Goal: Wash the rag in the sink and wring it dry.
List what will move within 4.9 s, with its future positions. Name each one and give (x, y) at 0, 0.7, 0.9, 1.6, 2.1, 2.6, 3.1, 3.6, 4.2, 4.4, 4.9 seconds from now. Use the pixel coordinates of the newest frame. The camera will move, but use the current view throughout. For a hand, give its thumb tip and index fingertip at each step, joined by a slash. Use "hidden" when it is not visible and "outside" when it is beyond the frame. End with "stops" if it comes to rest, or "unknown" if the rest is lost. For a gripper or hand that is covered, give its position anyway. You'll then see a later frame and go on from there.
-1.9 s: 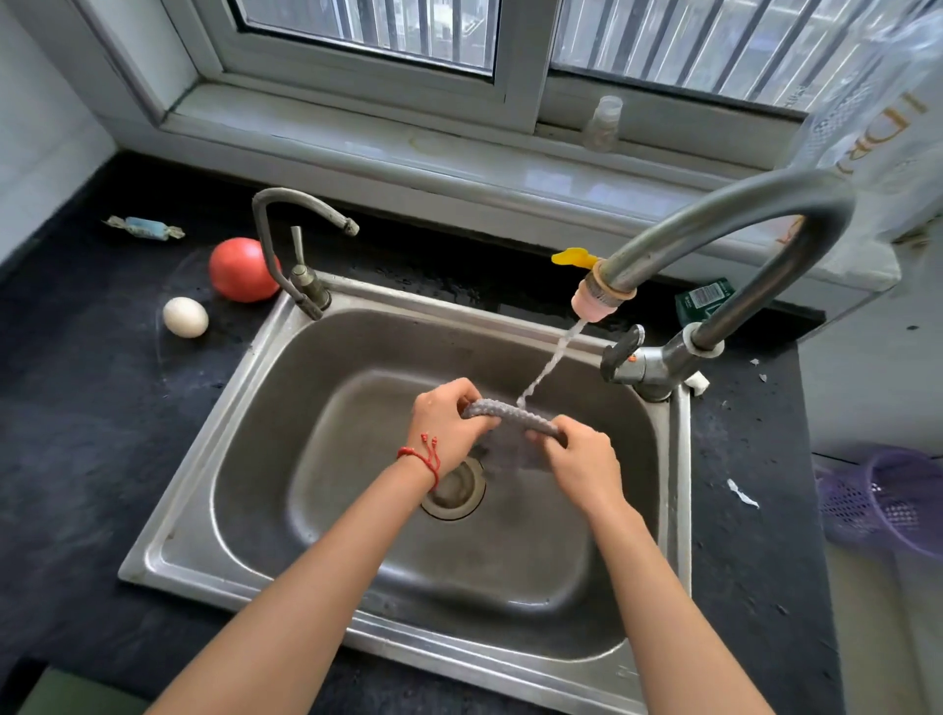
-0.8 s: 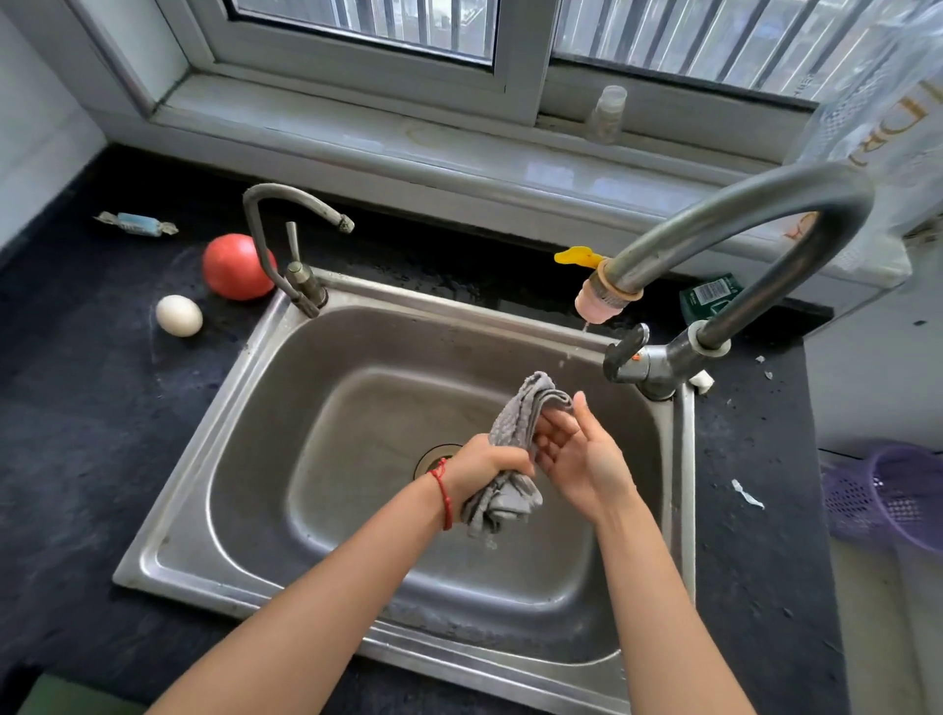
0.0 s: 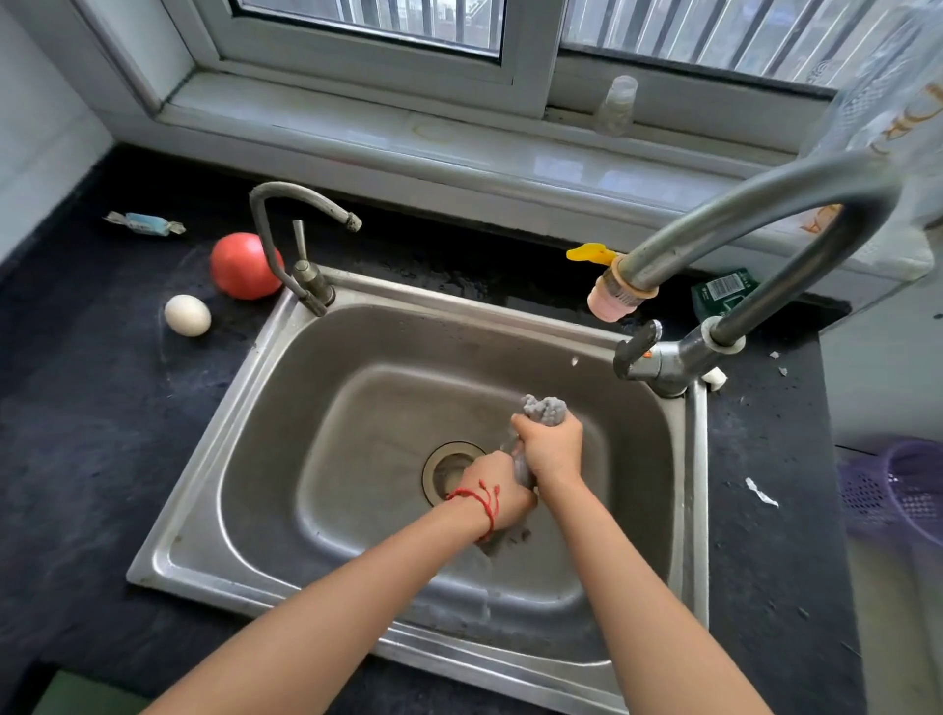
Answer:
grey textured rag: (525, 460) (523, 477) (520, 494) (533, 494) (505, 481) (527, 493) (517, 482) (514, 511) (515, 474) (521, 472) (531, 494)
left hand: (533, 487)/(525, 490) (544, 458)/(565, 492) (537, 497)/(554, 522) (509, 481)/(514, 459) (534, 463)/(519, 487) (523, 521)/(511, 516) (503, 476)/(504, 461) (490, 489)/(479, 492) (515, 494)/(495, 474) (529, 502)/(508, 483) (507, 495)/(522, 506)
right hand: (514, 421)/(524, 415) (521, 446)/(537, 408) (543, 416)/(546, 411) (558, 536)/(563, 523) (533, 465)/(535, 410) (555, 500)/(564, 490) (522, 494)/(529, 492) (504, 541)/(497, 532) (543, 466)/(556, 447) (522, 450)/(532, 478) (562, 437)/(545, 417)

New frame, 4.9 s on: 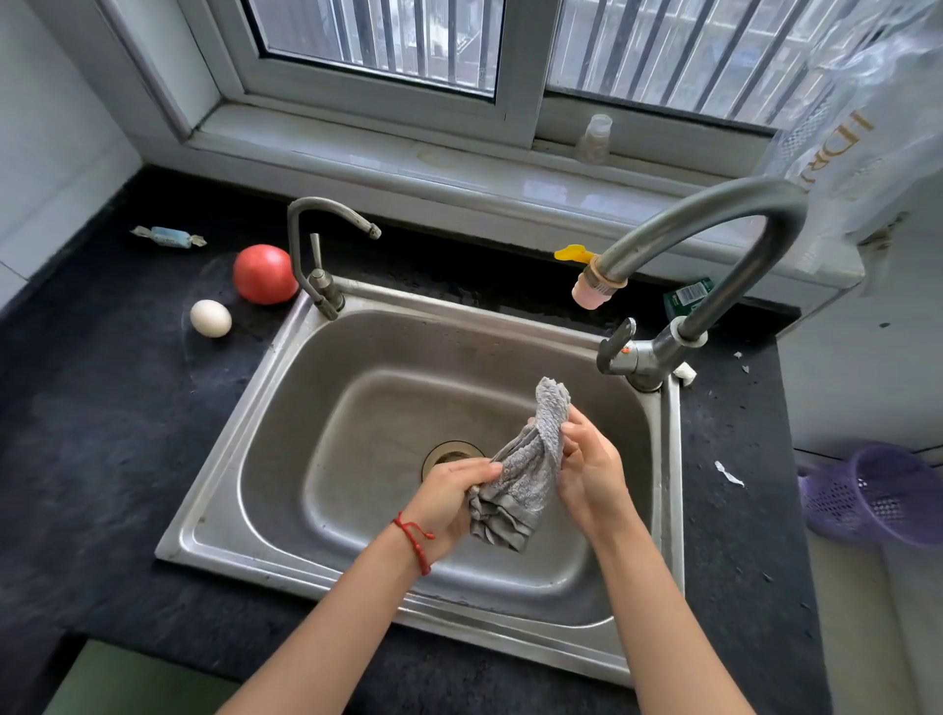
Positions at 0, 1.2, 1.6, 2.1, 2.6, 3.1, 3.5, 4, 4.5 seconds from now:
grey textured rag: (526, 469) (497, 472) (510, 476) (522, 471) (513, 469) (499, 453) (505, 455) (512, 468) (498, 475)
left hand: (505, 471)/(519, 478) (511, 438)/(502, 431) (499, 467)/(500, 442) (478, 421)/(487, 424) (476, 462)/(482, 433) (460, 453)/(458, 402) (463, 455)/(449, 436) (499, 450)/(513, 448) (483, 461)/(500, 440)
right hand: (552, 420)/(537, 403) (525, 432)/(521, 448) (535, 433)/(526, 439) (587, 413)/(555, 415) (539, 449)/(529, 456) (532, 481)/(544, 419) (555, 453)/(558, 435) (576, 402)/(503, 431) (512, 477)/(499, 459)

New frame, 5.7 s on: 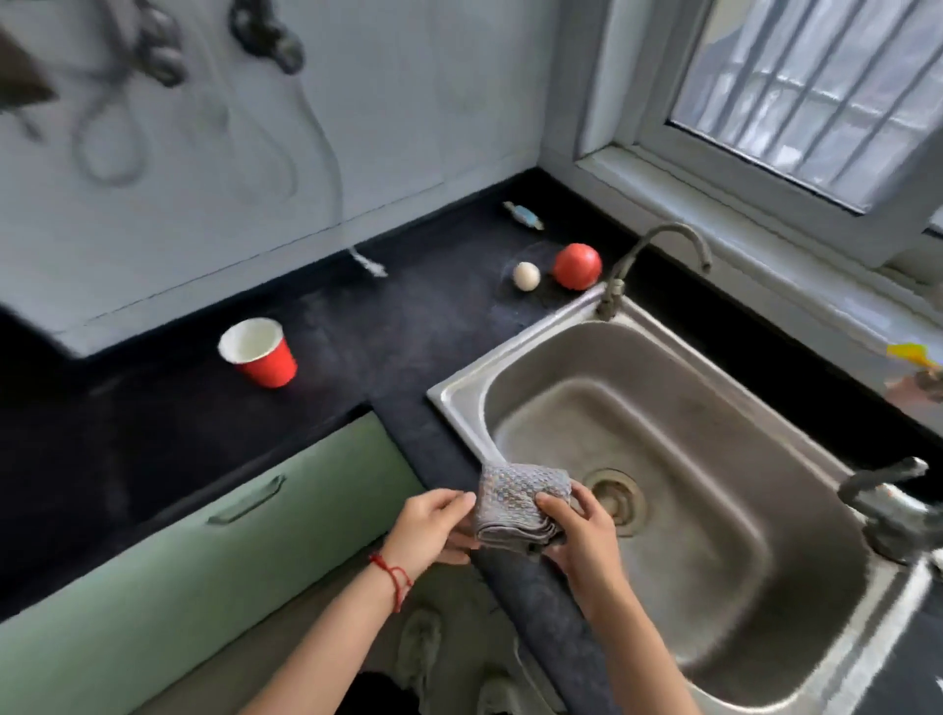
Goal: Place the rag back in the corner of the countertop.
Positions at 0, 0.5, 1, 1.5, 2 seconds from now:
grey textured rag: (522, 504) (223, 510) (15, 459) outside outside
left hand: (472, 494)/(480, 504) (75, 579)/(74, 567) outside outside outside
right hand: (532, 500)/(535, 481) (230, 500)/(236, 481) (17, 446)/(39, 434) outside outside/(6, 295)

